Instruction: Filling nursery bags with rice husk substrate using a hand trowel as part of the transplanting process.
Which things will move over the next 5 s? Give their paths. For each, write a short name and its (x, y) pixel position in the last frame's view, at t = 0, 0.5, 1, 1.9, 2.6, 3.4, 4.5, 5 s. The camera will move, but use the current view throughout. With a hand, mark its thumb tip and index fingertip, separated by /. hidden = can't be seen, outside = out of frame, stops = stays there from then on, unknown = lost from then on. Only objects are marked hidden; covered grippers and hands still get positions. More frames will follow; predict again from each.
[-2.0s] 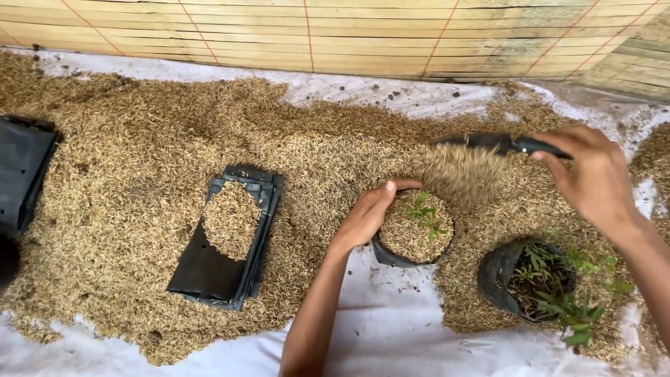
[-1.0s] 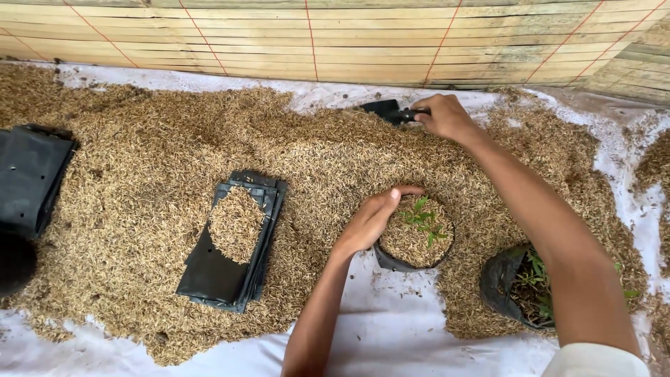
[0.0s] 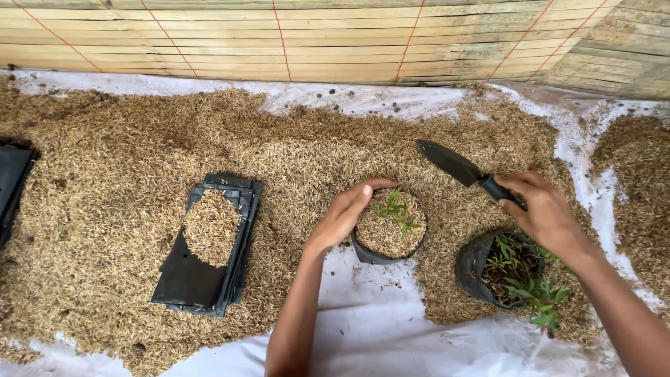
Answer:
husk-filled black nursery bag with a seedling: (388, 226) (388, 226) (385, 228) (390, 240) (441, 146) (437, 52) (423, 75) (435, 72)
left hand: (368, 189)/(393, 184) (369, 199)/(385, 189) (366, 198)/(376, 187) (367, 196)/(374, 199) (343, 183)/(366, 176) (348, 185)/(368, 177) (346, 180)/(365, 172) (347, 179)/(367, 171)
right hand: (509, 203)/(498, 176) (410, 270)/(430, 219) (384, 268)/(413, 192) (378, 273)/(428, 215) (402, 176)/(509, 134) (415, 65)/(482, 40) (420, 71)/(469, 68) (420, 83)/(476, 62)

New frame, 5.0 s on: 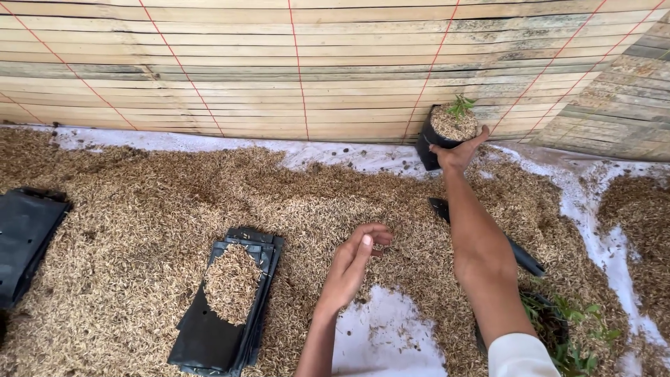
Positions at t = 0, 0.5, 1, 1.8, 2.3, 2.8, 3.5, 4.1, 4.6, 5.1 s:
husk-filled black nursery bag with a seedling: (447, 133) (452, 132) (452, 132) (463, 139) stops
black plastic nursery bag: (222, 312) (222, 312) (222, 312) (222, 312) (227, 311) (217, 313) (188, 304) (428, 265) (422, 281) (422, 291)
left hand: (370, 239)/(388, 229) (370, 236)/(388, 226) (369, 236)/(382, 223) (248, 277)/(246, 257) (199, 333)/(172, 306) (174, 318)/(169, 304) (144, 346)/(143, 334) (398, 249)/(412, 236) (414, 278)/(421, 279) (425, 287)/(421, 279)
right hand: (430, 139)/(484, 122) (439, 130)/(489, 124) (433, 123)/(485, 131) (498, 261)/(494, 233) (490, 264)/(492, 229) (485, 262)/(492, 230) (487, 261)/(494, 231) (445, 265)/(440, 263) (445, 269)/(434, 257) (444, 284)/(436, 281)

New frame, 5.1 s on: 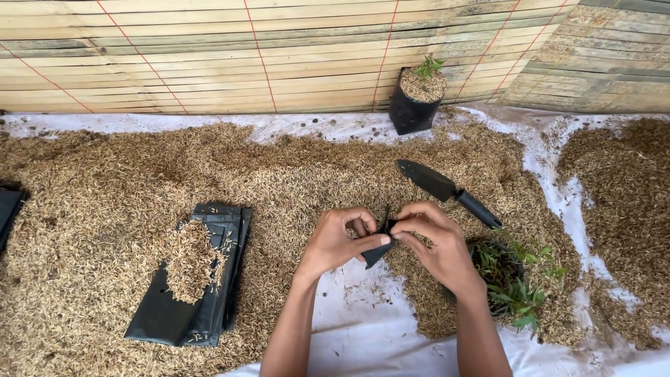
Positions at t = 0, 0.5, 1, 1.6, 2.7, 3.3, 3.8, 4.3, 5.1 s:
black plastic nursery bag: (378, 242) (374, 242) (374, 250) (384, 264) (387, 276) (372, 261) (372, 245) (377, 249) (393, 257)
left hand: (381, 239)/(377, 232) (349, 221)/(349, 222) (360, 230)/(357, 229) (370, 242)/(367, 241) (369, 284)/(385, 270) (350, 248)/(359, 243) (349, 228)/(346, 229) (364, 259)/(366, 252) (364, 239)/(377, 230)
right hand: (399, 235)/(391, 232) (433, 255)/(423, 244) (405, 252)/(392, 241) (390, 259)/(379, 259) (386, 266)/(382, 264) (394, 253)/(388, 254) (407, 225)/(397, 216) (415, 239)/(404, 232) (474, 204)/(475, 193)

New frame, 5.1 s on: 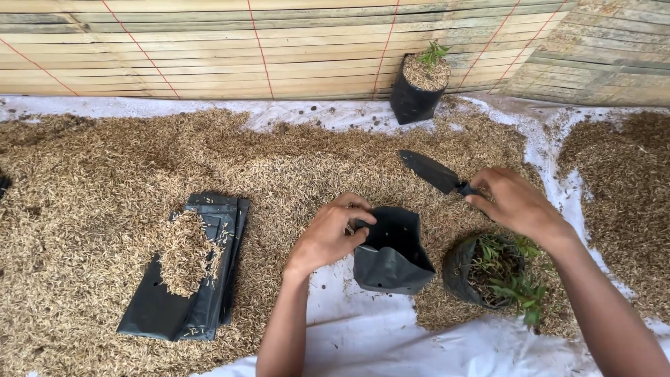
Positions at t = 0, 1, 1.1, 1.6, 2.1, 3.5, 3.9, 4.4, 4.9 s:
black hand trowel: (455, 185) (512, 171) (519, 171) (488, 175) (468, 178) (423, 209) (427, 203) (511, 187) (451, 186)
black plastic nursery bag: (390, 253) (372, 266) (375, 282) (373, 261) (383, 254) (372, 262) stops
left hand: (361, 235)/(374, 225) (353, 268)/(365, 244) (357, 255)/(362, 246) (349, 230)/(367, 217) (359, 231)/(365, 222) (365, 234)/(369, 230) (352, 235)/(361, 232) (345, 244)/(357, 242) (347, 246)/(364, 241)
right hand: (473, 200)/(474, 189) (520, 170)/(521, 170) (532, 167)/(534, 177) (496, 173)/(489, 172) (472, 180)/(478, 177) (421, 208)/(432, 195) (427, 200)/(432, 189) (508, 173)/(534, 186) (454, 184)/(459, 182)

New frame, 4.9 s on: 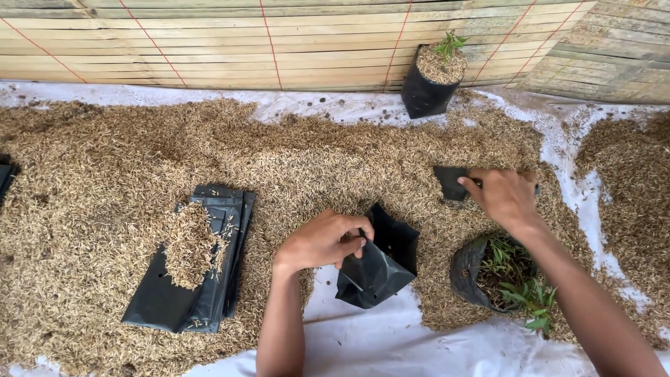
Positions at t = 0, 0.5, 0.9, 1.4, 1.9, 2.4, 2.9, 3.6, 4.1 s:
black hand trowel: (464, 182) (444, 174) (459, 177) (449, 215) (440, 225) (451, 208) (490, 187) (447, 177) (463, 201)
black plastic nursery bag: (377, 260) (377, 264) (377, 266) (380, 264) (378, 266) (373, 267) (375, 271) (379, 274) (380, 257)
left hand: (356, 241)/(373, 237) (354, 244)/(374, 236) (353, 246)/(371, 240) (355, 245)/(370, 237) (357, 248)/(368, 241) (339, 253)/(351, 249) (357, 260)/(364, 250) (385, 244)/(394, 234) (353, 245)/(383, 214)
right hand: (467, 180)/(472, 178) (452, 175)/(450, 174) (468, 177)/(467, 175) (459, 212)/(453, 202) (448, 225)/(445, 209) (462, 207)/(470, 224) (485, 187)/(503, 195) (450, 176)/(454, 175) (471, 198)/(468, 190)

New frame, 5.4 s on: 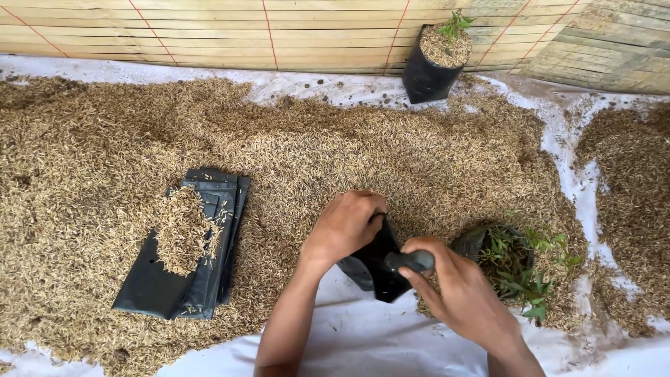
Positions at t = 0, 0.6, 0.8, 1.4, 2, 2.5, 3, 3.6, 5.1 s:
black hand trowel: (392, 263) (405, 246) (412, 235) (399, 229) (397, 243) (410, 252) (419, 240) (415, 240) (444, 254)
black plastic nursery bag: (372, 262) (387, 255) (389, 249) (380, 255) (373, 240) (382, 257) (384, 251) (385, 255) (396, 258)
left hand: (369, 219)/(375, 220) (368, 217)/(376, 215) (352, 231)/(366, 212) (350, 228)/(363, 215) (362, 200)/(368, 198) (361, 229)/(370, 207) (360, 222)/(365, 221) (372, 222)/(373, 218) (358, 232)/(355, 234)
right hand: (407, 272)/(412, 248) (418, 279)/(431, 255) (423, 273)/(441, 248) (412, 256)/(428, 236) (412, 276)/(424, 251) (425, 277)/(443, 252) (429, 270)/(447, 247) (430, 267)/(442, 245) (458, 267)/(466, 244)

